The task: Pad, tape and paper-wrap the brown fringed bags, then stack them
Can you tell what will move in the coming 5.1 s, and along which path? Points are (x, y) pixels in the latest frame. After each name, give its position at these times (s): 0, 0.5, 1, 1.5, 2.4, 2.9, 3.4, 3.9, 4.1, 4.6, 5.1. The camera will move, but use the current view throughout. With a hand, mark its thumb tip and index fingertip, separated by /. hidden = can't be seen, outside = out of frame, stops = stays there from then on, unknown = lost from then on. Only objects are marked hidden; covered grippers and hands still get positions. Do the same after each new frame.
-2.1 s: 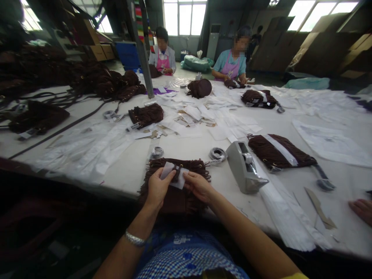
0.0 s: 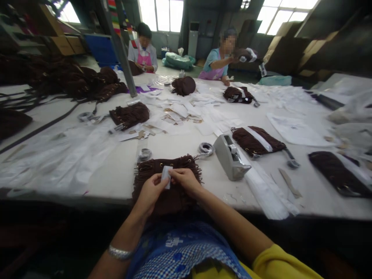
left hand: (171, 177)/(169, 175) (174, 179)/(171, 176) (175, 179)/(171, 176) (174, 179)/(171, 175) (171, 181)/(171, 175) (169, 182)/(171, 177) (171, 182)/(167, 176) (171, 183)/(167, 177) (171, 184)/(166, 177) (171, 185)/(166, 177) (172, 189)/(166, 179)
right hand: (167, 170)/(165, 176) (244, 156)/(241, 160) (253, 161)/(250, 163) (234, 175)/(235, 180) (163, 176)/(176, 180) (169, 175)/(173, 181) (206, 163)/(203, 160) (253, 158)/(249, 161) (249, 170)/(248, 172) (206, 180)/(206, 184) (166, 186)/(172, 191)

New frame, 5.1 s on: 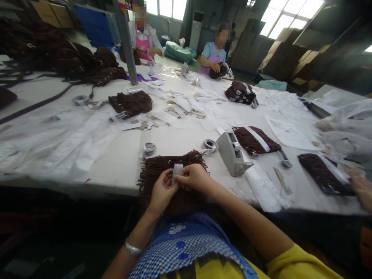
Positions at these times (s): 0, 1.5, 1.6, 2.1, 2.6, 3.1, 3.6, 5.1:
brown fringed bag: (174, 184) (174, 184) (174, 184) (174, 176) (175, 175) (173, 176) (177, 165) (175, 167)
small white paper wrapper: (177, 174) (179, 170) (179, 171) (184, 149) stops
coiled wrapped bag strap: (209, 145) (209, 145) (209, 145) (209, 145) (208, 141) (189, 132) (185, 158) hidden
left hand: (181, 181)/(174, 171) (180, 176)/(173, 167) (179, 175)/(172, 165) (171, 195)/(185, 187) (172, 201)/(180, 199) (174, 153)/(174, 149) (178, 152)/(183, 150) (170, 192)/(186, 185)
right hand: (175, 178)/(181, 184) (186, 179)/(181, 176) (187, 207)/(182, 189) (195, 191)/(184, 179) (208, 137)/(216, 134) (195, 129)/(193, 121) (182, 152)/(181, 156) (209, 181)/(200, 177)

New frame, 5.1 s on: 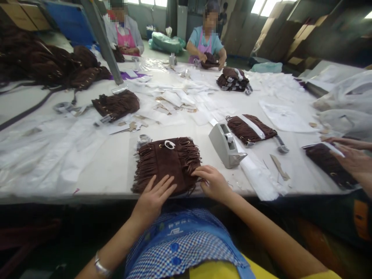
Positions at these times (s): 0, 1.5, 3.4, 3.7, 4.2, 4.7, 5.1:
white rectangular padding sheet: hidden hidden (188, 100) (188, 149) (164, 225) (174, 182) (183, 179)
left hand: (162, 193)/(178, 184) (167, 192)/(179, 186) (170, 188)/(178, 181) (165, 189)/(174, 178) (148, 183)/(171, 170) (148, 181)/(172, 173) (165, 186)/(173, 176)
right hand: (201, 177)/(191, 174) (184, 186)/(181, 183) (185, 81)/(185, 79) (193, 148)/(188, 143) (165, 245)/(150, 245) (164, 190)/(159, 185) (167, 193)/(161, 191)

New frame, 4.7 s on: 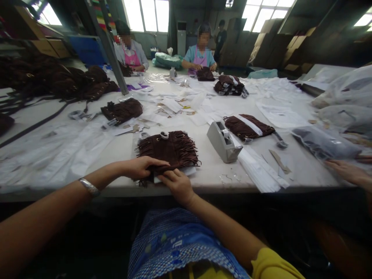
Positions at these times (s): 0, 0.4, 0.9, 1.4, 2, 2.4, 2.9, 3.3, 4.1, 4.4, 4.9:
white rectangular padding sheet: (173, 174) (182, 172) hidden hidden hidden hidden hidden hidden hidden hidden hidden
long white tissue paper strip: hidden hidden hidden (258, 168) (258, 168) (257, 164) (257, 158) (255, 164) (195, 143) (175, 157) (170, 166)
left hand: (148, 172)/(171, 165) (165, 178)/(173, 169) (163, 184)/(177, 173) (165, 185)/(175, 172) (165, 185)/(174, 172) (164, 185)/(173, 173) (164, 184)/(173, 173) (163, 184)/(173, 173) (168, 170)/(167, 154) (159, 173)/(171, 160) (163, 182)/(172, 176)
right hand: (163, 181)/(159, 176) (167, 186)/(161, 184) (191, 178)/(182, 175) (251, 158)/(253, 157) (254, 148)/(255, 149) (252, 148)/(255, 150) (256, 147)/(256, 146) (246, 153)/(250, 154) (187, 153)/(185, 147) (165, 174)/(166, 170) (172, 139)/(169, 147)

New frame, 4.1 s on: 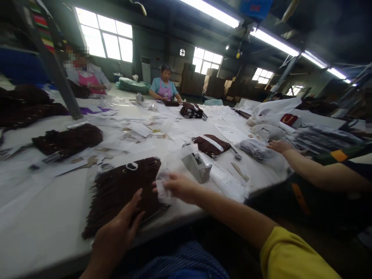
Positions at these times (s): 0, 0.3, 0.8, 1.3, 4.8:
brown fringed bag: (126, 195) (126, 195) (126, 195) (126, 195) (137, 192)
long white tissue paper strip: (169, 172) (148, 192) (142, 206) (127, 190) (135, 191)
left hand: (139, 211)/(137, 191) (127, 218)/(143, 197) (133, 231)/(146, 218) (132, 229)/(141, 214) (130, 228)/(141, 212)
right hand: (161, 184)/(158, 177) (135, 220)/(136, 213) (142, 171)/(139, 180) (127, 139)/(127, 141) unknown

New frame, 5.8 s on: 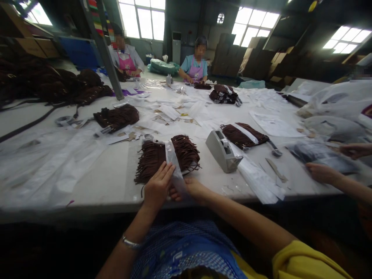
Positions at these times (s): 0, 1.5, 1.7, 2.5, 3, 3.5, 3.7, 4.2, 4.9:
long white tissue paper strip: (174, 165) (174, 160) (173, 159) (170, 149) (175, 145) (170, 153) stops
left hand: (167, 178)/(174, 166) (169, 181)/(178, 170) (168, 181)/(176, 168) (166, 174)/(168, 166) (169, 137)/(162, 128) (169, 160)/(172, 159) (164, 158)/(169, 153) (176, 181)/(177, 164) (172, 178)/(180, 171)

